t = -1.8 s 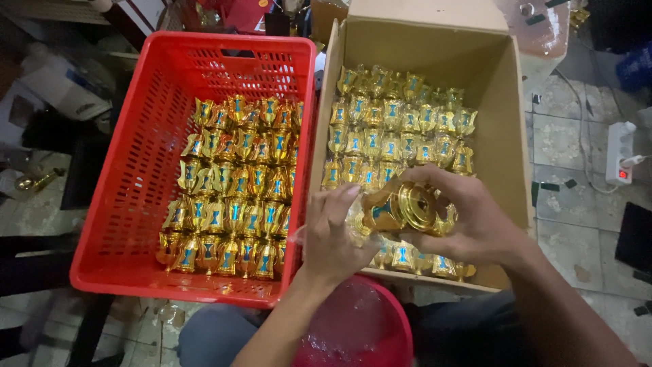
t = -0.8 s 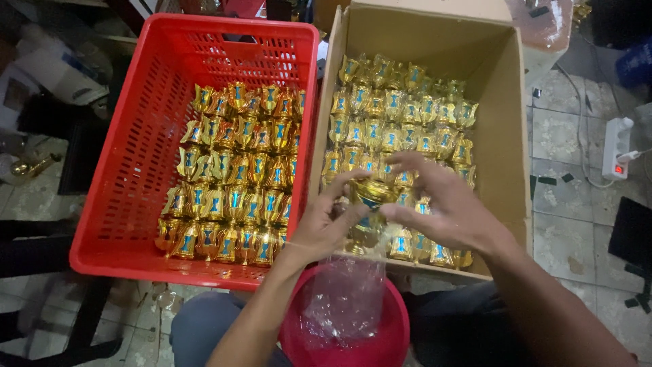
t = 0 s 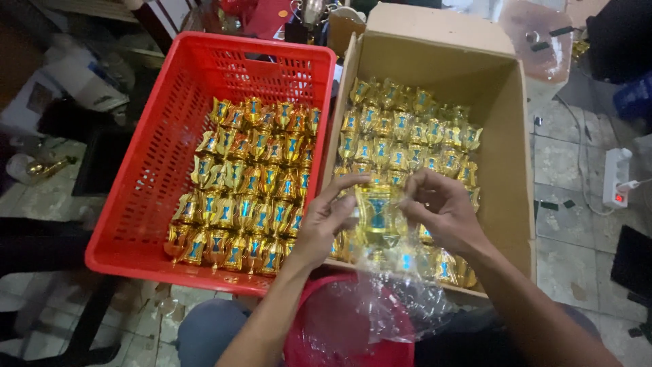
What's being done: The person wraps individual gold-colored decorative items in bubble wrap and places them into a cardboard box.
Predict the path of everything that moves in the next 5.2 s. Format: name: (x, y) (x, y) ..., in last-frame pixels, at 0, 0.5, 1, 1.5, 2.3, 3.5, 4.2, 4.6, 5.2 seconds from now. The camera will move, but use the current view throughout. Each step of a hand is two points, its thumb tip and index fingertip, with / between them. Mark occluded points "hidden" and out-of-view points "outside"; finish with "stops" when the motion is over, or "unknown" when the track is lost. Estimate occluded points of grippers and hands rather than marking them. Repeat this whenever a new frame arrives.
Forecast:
gold trophy cup with blue emblem: (378, 213) (362, 227) (365, 252) (408, 256) (371, 244) (337, 218) (335, 247) (332, 242) (332, 230)
clear plastic bag: (392, 265) (355, 272) (368, 238) (392, 248) (402, 230) (347, 217) (334, 235) (330, 226) (328, 212)
left hand: (354, 199)/(368, 179) (342, 193)/(353, 193) (354, 224)/(357, 224) (374, 301)/(372, 206) (372, 271)/(369, 239) (346, 213)/(327, 196) (330, 228)/(326, 226) (322, 219)/(317, 219) (331, 203)/(322, 206)
right hand: (403, 204)/(404, 197) (395, 210)/(385, 195) (412, 232)/(410, 230) (441, 249)/(442, 264) (436, 217)/(425, 176) (355, 248)/(349, 227) (340, 279)/(329, 254) (338, 267)/(328, 244) (336, 252)/(330, 223)

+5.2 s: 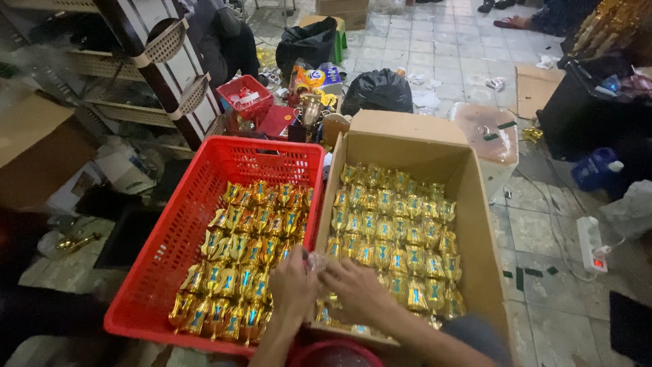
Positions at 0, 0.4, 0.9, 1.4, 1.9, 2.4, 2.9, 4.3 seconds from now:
gold trophy cup with blue emblem: (320, 282) (316, 280) (329, 283) (331, 257) (336, 261) (329, 252) (329, 253) (321, 250)
clear plastic bag: (316, 266) (312, 265) (327, 267) (348, 240) (347, 248) (339, 245) (338, 248) (333, 245)
left hand: (319, 258)/(311, 261) (313, 268)/(308, 262) (323, 258)/(318, 243) (336, 278)/(303, 230) (343, 268)/(313, 236) (339, 261)/(319, 237) (340, 260)/(317, 238) (333, 260)/(310, 231)
right hand: (322, 302)/(318, 276) (324, 298)/(315, 275) (319, 313)/(325, 299) (342, 277)/(349, 258) (346, 273)/(345, 268) (346, 263)/(362, 233) (342, 259)/(349, 243) (341, 258)/(349, 241)

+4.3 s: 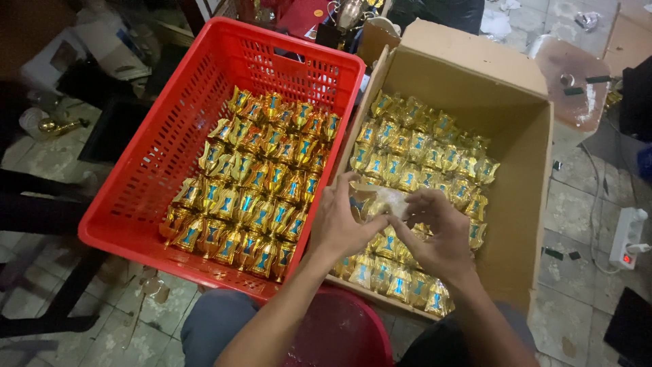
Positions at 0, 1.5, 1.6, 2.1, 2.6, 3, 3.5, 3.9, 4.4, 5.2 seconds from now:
gold trophy cup with blue emblem: (371, 205) (385, 221) (378, 214) (382, 220) (383, 220) (372, 228) (380, 220) (376, 219) (378, 214) (517, 157)
clear plastic bag: (386, 202) (396, 212) (390, 207) (391, 211) (394, 211) (381, 225) (393, 213) (386, 211) (386, 209) (513, 156)
left hand: (386, 222)/(359, 179) (385, 243)/(378, 175) (379, 236)/(366, 171) (385, 246)/(384, 183) (390, 247)/(382, 187) (374, 259)/(389, 194) (382, 235)/(389, 186) (385, 245)/(379, 184) (391, 238)/(372, 178) (354, 153)/(318, 120)
right hand: (392, 219)/(409, 203) (397, 210)/(401, 202) (400, 212)/(396, 200) (411, 211)/(414, 219) (400, 210)/(405, 215) (398, 228)/(385, 215) (396, 210)/(391, 195) (402, 213)/(395, 197) (411, 229)/(398, 200) (521, 172)/(510, 164)

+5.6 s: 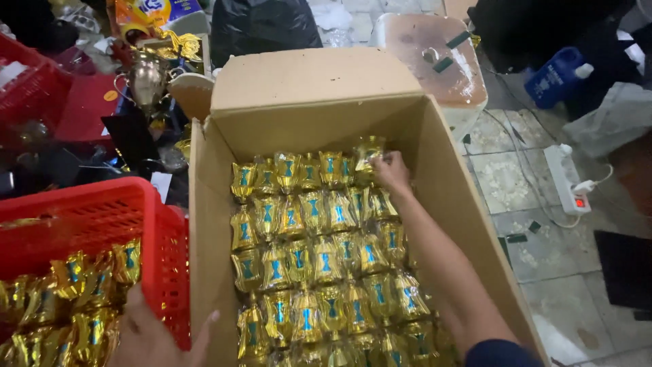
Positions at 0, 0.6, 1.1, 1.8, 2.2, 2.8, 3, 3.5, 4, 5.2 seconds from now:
gold trophy cup with blue emblem: (370, 159) (374, 160) (351, 162) stops
clear plastic bag: (370, 157) (374, 158) (352, 160) stops
clear plastic bag: hidden hidden hidden hidden hidden outside outside outside (237, 329) (253, 326)
left hand: (214, 315)/(135, 288) (212, 304)/(136, 269) (228, 291)/(164, 263) outside outside outside outside outside outside/(151, 355) outside
right hand: (373, 160)/(390, 157) (349, 177)/(359, 180) (354, 188)/(355, 179) outside (315, 357)/(319, 351) (335, 348)/(321, 337) outside (279, 302)/(288, 300) (306, 257)/(314, 281) (304, 260)/(310, 250)

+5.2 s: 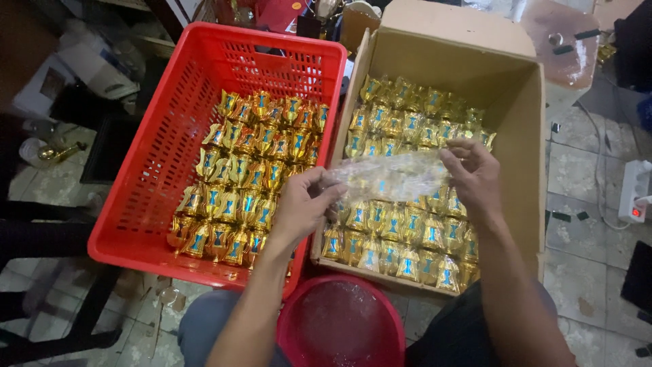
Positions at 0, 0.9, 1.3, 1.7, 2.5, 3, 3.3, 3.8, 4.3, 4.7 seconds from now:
clear plastic bag: (390, 176) (368, 174) (359, 185) (381, 179) (367, 175) (375, 181) (380, 181) (367, 175) (353, 179) (359, 178)
left hand: (348, 189)/(342, 190) (355, 200)/(349, 207) (373, 214)/(364, 217) (326, 169)/(328, 172) (338, 182)/(331, 173) (339, 185)/(329, 188) (328, 189)/(313, 197) (293, 163)/(298, 170) (277, 159)/(281, 162) (289, 169)/(294, 175)
right hand: (440, 150)/(442, 149) (388, 192)/(387, 199) (386, 188)/(381, 175) (413, 171)/(406, 172) (400, 200)/(403, 205) (412, 216)/(426, 203) (439, 204)/(434, 188) (413, 192)/(421, 187) (413, 207)/(416, 171) (422, 188)/(416, 187)

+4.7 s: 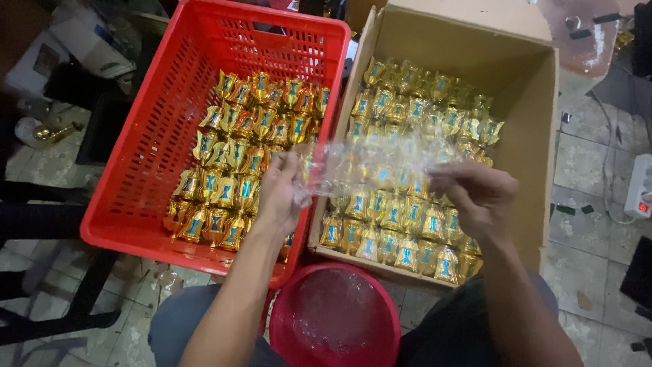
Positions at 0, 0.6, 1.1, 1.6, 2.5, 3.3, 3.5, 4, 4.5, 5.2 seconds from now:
clear plastic bag: (369, 166) (394, 233) (386, 228) (377, 246) (370, 234) (391, 341) (384, 332) (378, 328) (383, 327) (394, 310)
gold trophy cup with blue emblem: hidden hidden hidden hidden hidden hidden hidden hidden (286, 224) (309, 213)
left hand: (296, 155)/(301, 161) (414, 290)/(383, 166) (400, 266)/(368, 162) (395, 266)/(372, 168) (384, 263)/(378, 178) outside/(398, 309) (362, 366)/(390, 301) outside/(384, 298) (361, 361)/(385, 287) (374, 345)/(408, 275)
right hand: (436, 178)/(429, 177) (418, 229)/(406, 238) (432, 238)/(420, 244) (438, 239)/(416, 228) (422, 241)/(404, 243) (291, 241)/(286, 242) (292, 228)/(291, 230) (302, 233)/(298, 231) (291, 225)/(300, 227) (331, 206)/(325, 209)

